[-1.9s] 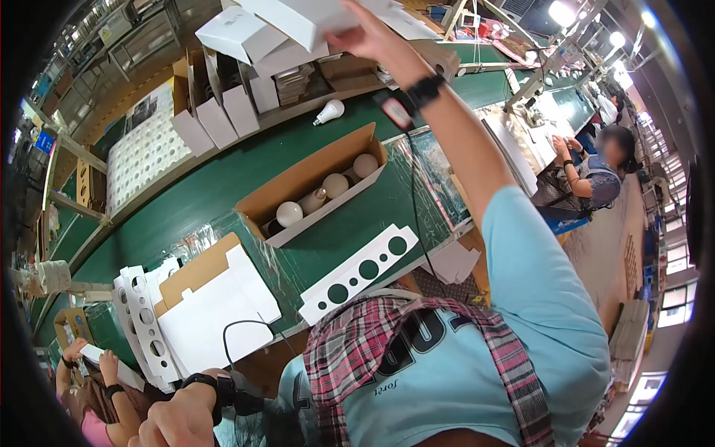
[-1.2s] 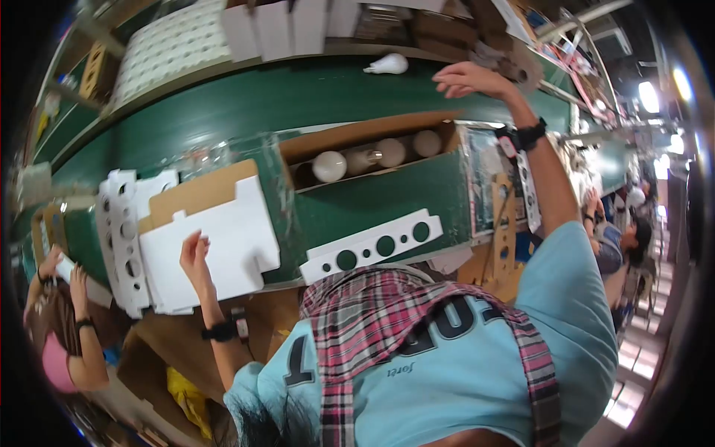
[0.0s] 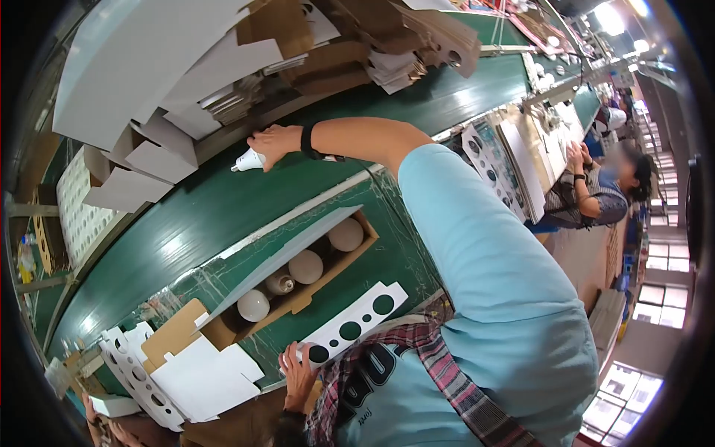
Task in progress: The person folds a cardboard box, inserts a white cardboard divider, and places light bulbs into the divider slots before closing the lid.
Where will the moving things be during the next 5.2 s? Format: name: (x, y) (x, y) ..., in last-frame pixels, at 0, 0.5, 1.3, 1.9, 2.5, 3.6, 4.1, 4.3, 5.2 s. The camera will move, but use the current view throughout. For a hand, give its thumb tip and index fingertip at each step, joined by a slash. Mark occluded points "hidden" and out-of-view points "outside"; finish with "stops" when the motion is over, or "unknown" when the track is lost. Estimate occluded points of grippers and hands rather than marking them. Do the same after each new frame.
white light bulb: (251, 160) (376, 167) (373, 223) stops
brown cardboard divider with holes: hidden hidden (497, 251) (466, 233) (445, 223) (450, 230) stops
stack of brown cardboard dividers: hidden hidden (489, 245) (462, 232) (445, 223) (462, 245) hidden hidden hidden
white and brown folding box: (435, 257) (435, 257) (435, 257) (435, 257) (435, 257) (435, 257) (435, 257) (435, 257) (421, 243)
left hand: (315, 364)/(305, 346) (312, 365)/(303, 343) (311, 357)/(305, 333) (316, 347)/(308, 325) (289, 362)/(272, 354) (317, 352)/(320, 346) (443, 314)/(445, 310) (406, 327)/(404, 323) (380, 314)/(373, 313)
right hand: (269, 171)/(257, 145) (385, 195)/(397, 164) (485, 245)/(493, 239) (482, 243)/(484, 241) (466, 236)/(474, 223) (414, 346)/(411, 346) (456, 284)/(455, 283) (453, 277)/(453, 277) (442, 264)/(447, 267)

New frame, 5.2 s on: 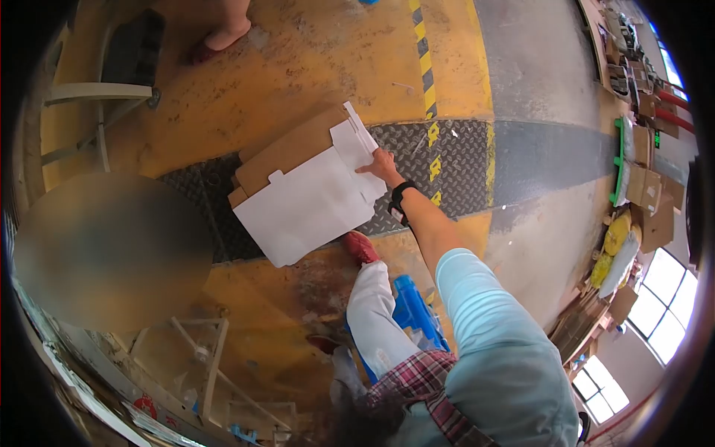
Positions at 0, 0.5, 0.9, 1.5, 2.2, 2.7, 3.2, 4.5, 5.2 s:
white and brown folding box: (304, 190) (305, 221) (448, 364) hidden outside outside outside outside outside
left hand: (337, 400)/(336, 396) (342, 415)/(343, 406) outside unknown
right hand: (358, 175)/(373, 156) (347, 232)/(345, 203) (546, 384)/(550, 349) unknown

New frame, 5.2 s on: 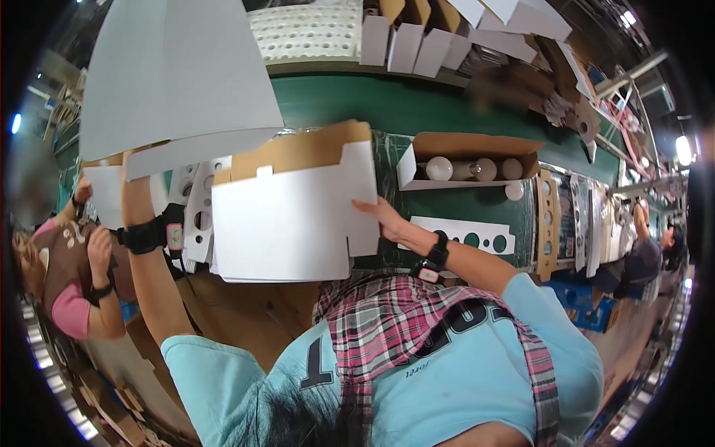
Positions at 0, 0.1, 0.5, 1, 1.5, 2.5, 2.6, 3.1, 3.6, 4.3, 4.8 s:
white and brown folding box: (293, 212) (294, 217) (300, 221) (300, 221) (300, 221) (293, 225) (298, 223) (307, 268) (464, 309) (477, 279) (394, 291)
open white carton: (179, 84) (206, 71) (282, 20) (314, 7) (346, 36) stops
left hand: (168, 160)/(164, 160) (190, 144)/(185, 143) (268, 62)/(260, 61) (282, 17)/(277, 21) (289, 26)/(292, 33) (222, 221)/(213, 232) (219, 221)/(211, 231) (179, 323)/(177, 315) (460, 402)/(436, 384) (472, 250)/(403, 184) (376, 216)/(354, 201)
right hand: (356, 203)/(351, 198) (353, 213)/(351, 213) (403, 232)/(401, 231) (477, 249)/(470, 250) (491, 222)/(488, 223) (352, 226)/(366, 216) (356, 228)/(370, 214) (405, 229)/(410, 214) (509, 242)/(489, 235) (508, 294)/(488, 271) (515, 258)/(510, 250)

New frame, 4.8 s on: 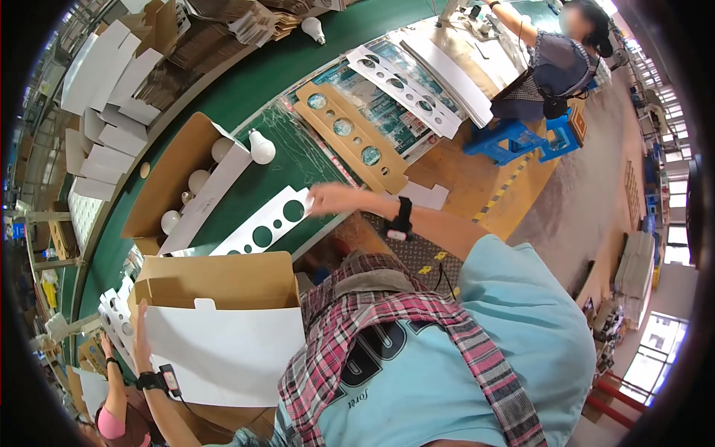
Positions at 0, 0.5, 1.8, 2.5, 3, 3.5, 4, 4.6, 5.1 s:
brown cardboard divider with holes: (350, 136) (339, 125) (294, 261) (275, 241) (284, 260) (284, 258) (286, 266) (279, 268) (275, 271)
white and brown folding box: (218, 330) (258, 323) (280, 308) (279, 297) (277, 301) (277, 294) (275, 296) (270, 292) (269, 299)
left hand: (144, 305)/(145, 296) (187, 274)/(193, 273) (215, 230)/(218, 225) (208, 231)/(212, 225) (209, 231)/(211, 227) (206, 227)/(210, 221) (209, 230)/(210, 224) (204, 227)/(207, 225) (199, 238)/(204, 234)
right hand: (310, 213)/(310, 204) (337, 148)/(347, 135) (267, 251)/(272, 255) (260, 240)/(270, 244) (264, 252)/(274, 257) (253, 248)/(263, 252) (257, 255)/(258, 265) (249, 256)/(242, 263) (301, 286)/(317, 280)

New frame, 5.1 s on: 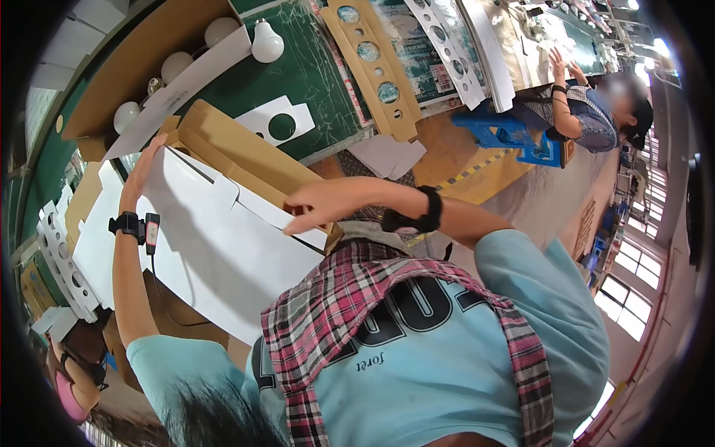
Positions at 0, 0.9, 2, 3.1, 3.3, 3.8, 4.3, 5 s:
white light bulb: (266, 42) (266, 42) (266, 42) (266, 42) (266, 42) (266, 42) (297, 40) (555, 146)
brown cardboard divider with holes: (255, 203) (239, 213) (231, 164) hidden hidden hidden hidden hidden
white and brown folding box: (229, 229) (225, 226) (262, 178) (245, 186) (242, 184) (189, 162) (242, 175) (393, 104)
left hand: (158, 141)/(163, 135) (154, 146)/(158, 138) (166, 216)/(167, 207) (199, 223)/(202, 218) (198, 221)/(201, 212) (75, 195)/(83, 190) (203, 185)/(192, 164) (353, 63)/(340, 70)
right hand: (288, 230)/(303, 222) (292, 256)/(277, 250) (310, 145)/(307, 128) (303, 159)/(300, 158) (306, 157)/(297, 155) (295, 35)/(301, 27) (289, 37)/(304, 36) (556, 150)/(549, 138)

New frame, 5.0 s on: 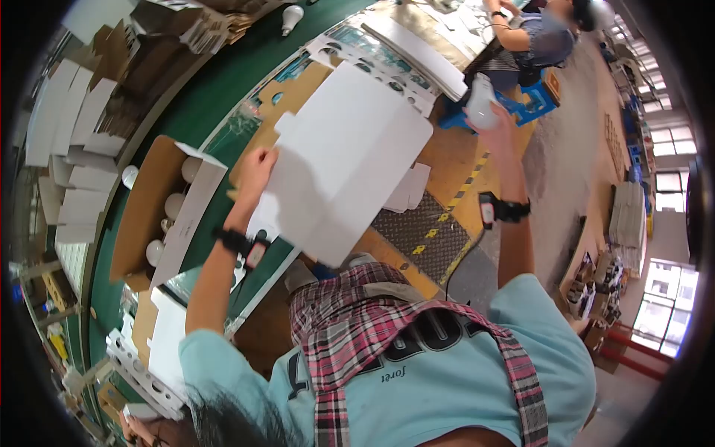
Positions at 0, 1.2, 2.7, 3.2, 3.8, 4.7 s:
white light bulb: (481, 104) (216, 328) (119, 348) (140, 356) (167, 368) (204, 314)
white cardboard divider with holes: hidden (208, 251) (78, 357) (106, 337) (143, 292) (211, 253)
white and brown folding box: (335, 156) (289, 145) stops
white light bulb: (130, 175) (130, 175) (130, 175) (135, 208) (178, 259) (232, 231)
left hand: (278, 150)/(275, 159) (194, 314)/(195, 306) (118, 370)/(117, 364) (139, 371)/(139, 369) (157, 382)/(150, 377) (200, 315)/(194, 310)
right hand: (493, 105)/(483, 98) (226, 335)/(220, 304) (108, 302)/(107, 290) (129, 222)/(127, 222) (159, 288)/(140, 268) (236, 239)/(234, 222)

